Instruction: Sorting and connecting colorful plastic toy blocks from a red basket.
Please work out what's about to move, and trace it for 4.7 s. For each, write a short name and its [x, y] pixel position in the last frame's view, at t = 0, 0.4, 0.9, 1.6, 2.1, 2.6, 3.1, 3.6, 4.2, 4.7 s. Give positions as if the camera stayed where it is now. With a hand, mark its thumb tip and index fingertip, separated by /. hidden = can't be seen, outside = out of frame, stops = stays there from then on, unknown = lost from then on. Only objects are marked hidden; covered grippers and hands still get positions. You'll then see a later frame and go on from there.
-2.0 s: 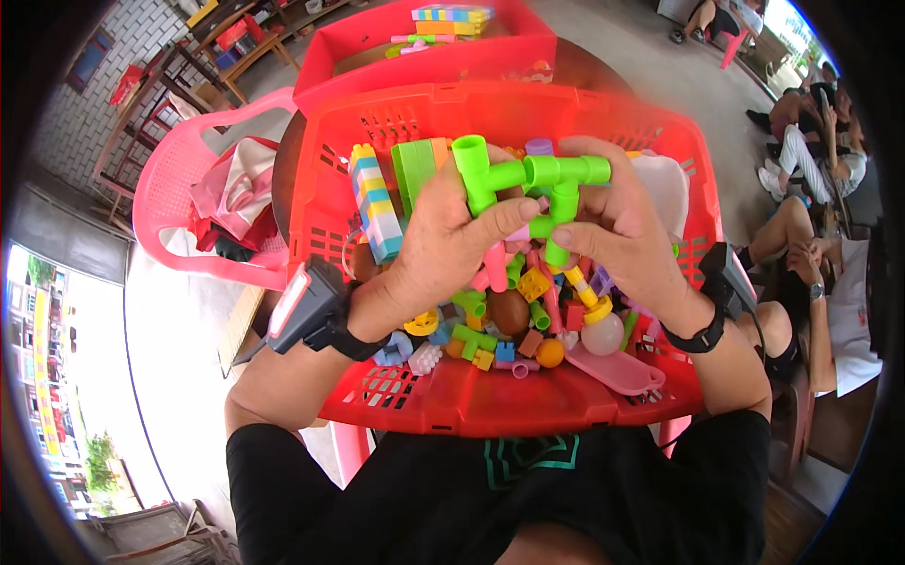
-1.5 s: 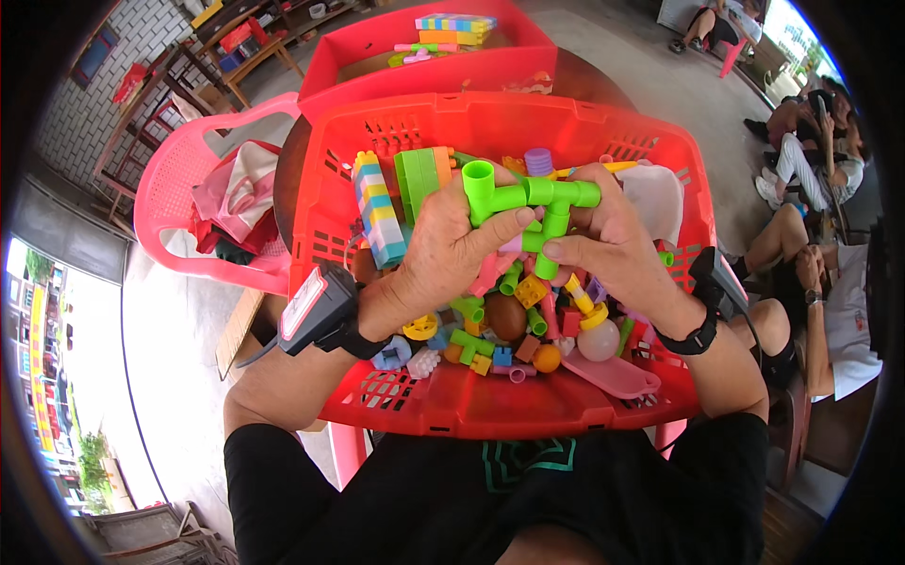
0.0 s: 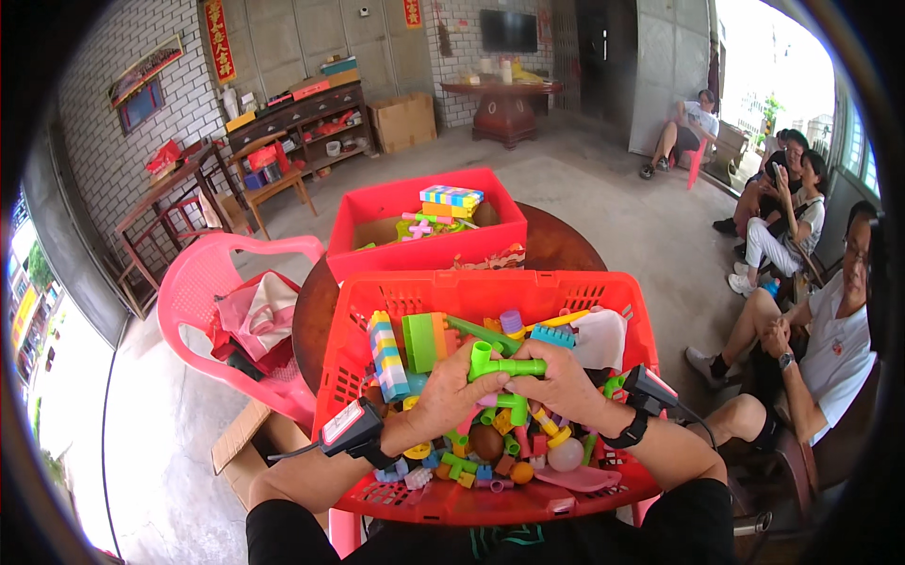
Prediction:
green and pink toy pipe assembly: [502, 380] [501, 379] [502, 370] [495, 325] [508, 342] [512, 357] [509, 355] [510, 364] stops
left hand: [504, 375]/[496, 356] [507, 377]/[498, 354] [500, 359]/[497, 350] [487, 318]/[484, 308] [515, 363]/[505, 325] [520, 386]/[509, 344] [527, 382]/[514, 348] [498, 362]/[504, 345] [507, 359]/[501, 352] [491, 354]/[496, 346]
right hand: [507, 384]/[515, 374] [507, 386]/[521, 376] [510, 369]/[517, 343] [508, 318]/[515, 288] [517, 334]/[533, 300] [515, 360]/[531, 322] [518, 349]/[535, 315] [521, 355]/[533, 333] [522, 358]/[534, 339] [534, 357]/[540, 340]

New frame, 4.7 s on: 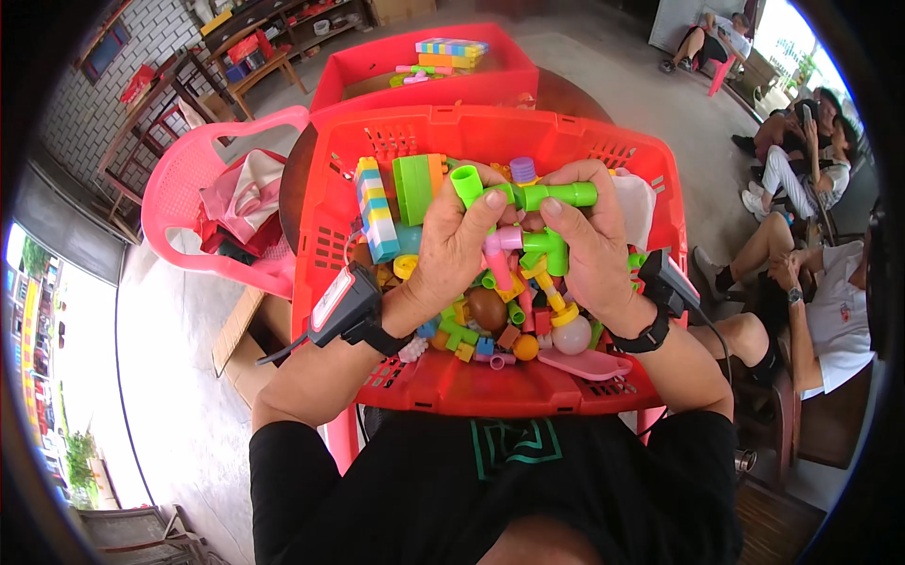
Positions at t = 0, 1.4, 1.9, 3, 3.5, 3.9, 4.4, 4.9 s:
green and pink toy pipe assembly: [519, 212] [521, 219] [507, 230] [500, 238] stops
left hand: [496, 194]/[502, 188] [504, 208]/[508, 195] [489, 218]/[497, 213] [484, 224]/[491, 221] [486, 223]/[493, 219] [486, 222]/[493, 218] [497, 227]/[506, 221] [497, 228]/[506, 223]
right hand: [549, 202]/[556, 184] [544, 207]/[553, 186] [511, 224]/[524, 206] [506, 223]/[519, 213] [508, 224]/[519, 213] [509, 220]/[520, 210] [513, 228]/[522, 214] [514, 228]/[523, 215]

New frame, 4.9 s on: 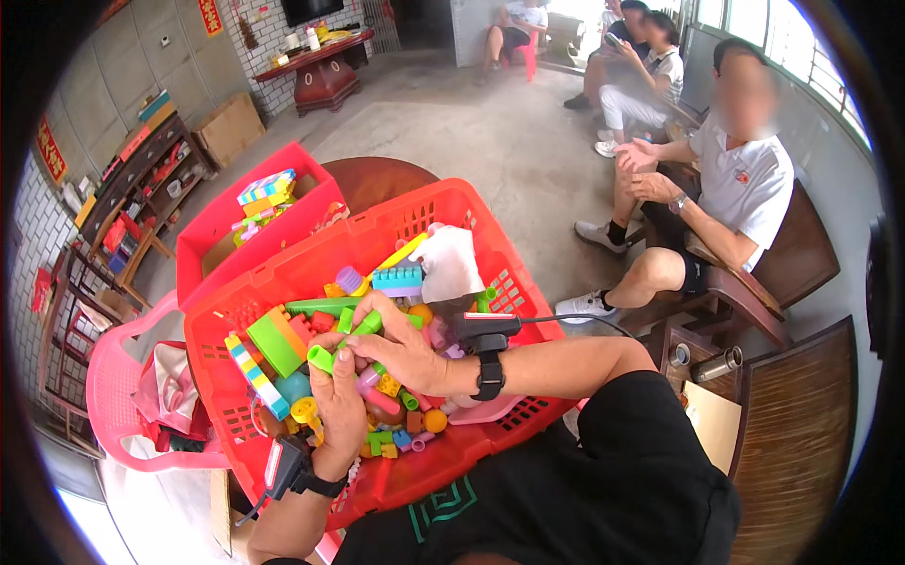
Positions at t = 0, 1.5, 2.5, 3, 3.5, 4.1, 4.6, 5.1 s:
green and pink toy pipe assembly: [353, 352] [352, 360] [355, 361] [360, 319] [360, 314] [361, 351] [371, 368] [377, 366]
left hand: [341, 349]/[349, 339] [357, 371]/[362, 328] [374, 389]/[372, 363] [382, 357]/[338, 300] [388, 372]/[390, 337] [339, 362]/[362, 316] [392, 380]/[397, 356] [399, 373]/[382, 359]
right hand: [355, 340]/[359, 325] [340, 312]/[340, 317] [338, 383]/[327, 350] [363, 340]/[355, 331] [363, 306]/[362, 275] [363, 333]/[356, 304] [377, 363]/[336, 339] [370, 360]/[352, 338]

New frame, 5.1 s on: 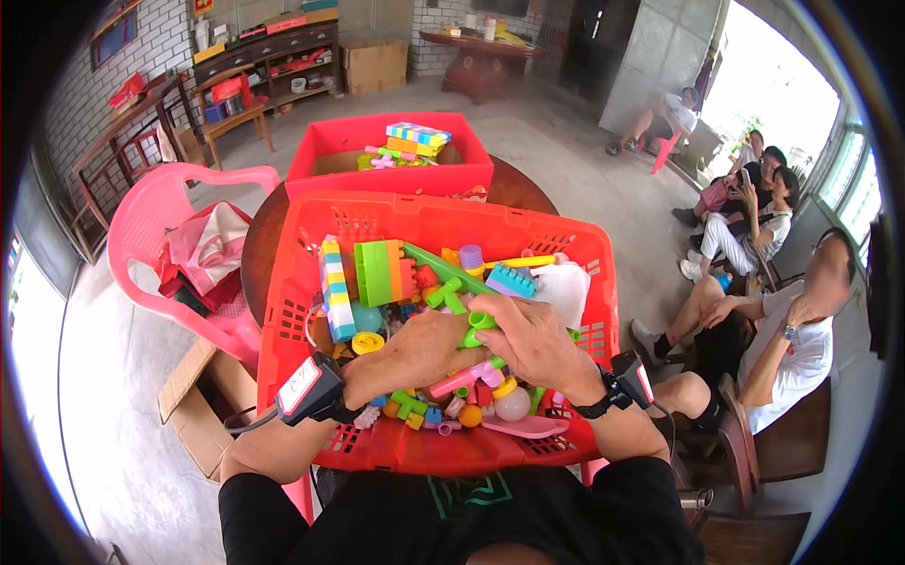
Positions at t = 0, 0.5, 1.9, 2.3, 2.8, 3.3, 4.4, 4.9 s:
green and pink toy pipe assembly: [475, 343] [464, 335] [430, 377] [423, 382] [460, 361] [448, 271] [467, 273] [481, 251]
left hand: [484, 359]/[470, 340] [478, 358]/[454, 344] [437, 398]/[452, 374] [436, 405]/[451, 384] [484, 389]/[489, 377] [471, 293]/[497, 280] [449, 270]/[455, 259] [470, 291]/[471, 263]
right hand: [480, 335]/[482, 308] [470, 330]/[469, 299] [446, 391]/[463, 364] [438, 401]/[442, 369] [455, 374]/[466, 341] [526, 252]/[526, 211] [494, 276]/[490, 274] [504, 269]/[505, 260]

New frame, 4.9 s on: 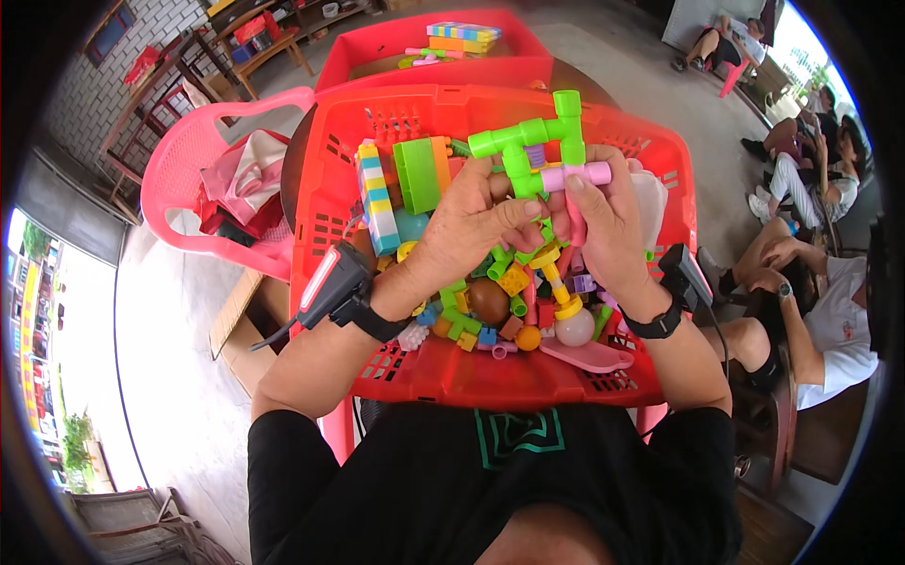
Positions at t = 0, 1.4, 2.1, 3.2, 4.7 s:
green and pink toy pipe assembly: [544, 153] [549, 160] [546, 191] [527, 124] [405, 65]
left hand: [531, 200]/[532, 167] [500, 183]/[511, 149] [540, 205]/[525, 189] [527, 167]/[526, 163] [393, 73]/[387, 70]
right hand: [573, 176]/[574, 165] [574, 168]/[575, 157] [557, 199]/[555, 195] [559, 127]/[542, 131] [561, 122]/[551, 81]

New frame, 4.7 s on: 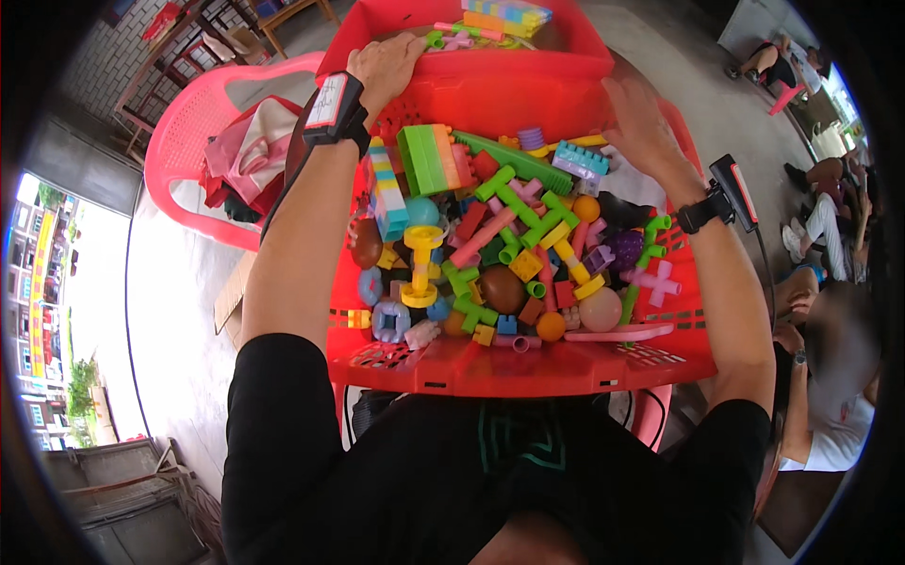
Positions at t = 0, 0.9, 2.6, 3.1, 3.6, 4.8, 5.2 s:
wide green block stack: [421, 158] hidden [470, 149] [475, 150] [492, 148] [499, 166] [498, 141]
long orange block: [448, 155] [446, 180] [498, 180] [501, 177] [536, 170] [564, 195] [550, 195]
small red block: [484, 165] [484, 165] [549, 151] [536, 156] [545, 150] [537, 188] [573, 175]
left hand: [419, 49]/[413, 44] [443, 184]/[453, 116] [505, 139]/[518, 104] [514, 143]/[500, 105] [522, 130]/[516, 97] [508, 147]/[513, 133] [505, 115]/[525, 113]
right hand: [611, 130]/[607, 81] [533, 229]/[530, 199] [528, 177]/[522, 139] [532, 170]/[523, 137] [533, 160]/[534, 123] [518, 170]/[525, 144] [544, 139]/[525, 112]

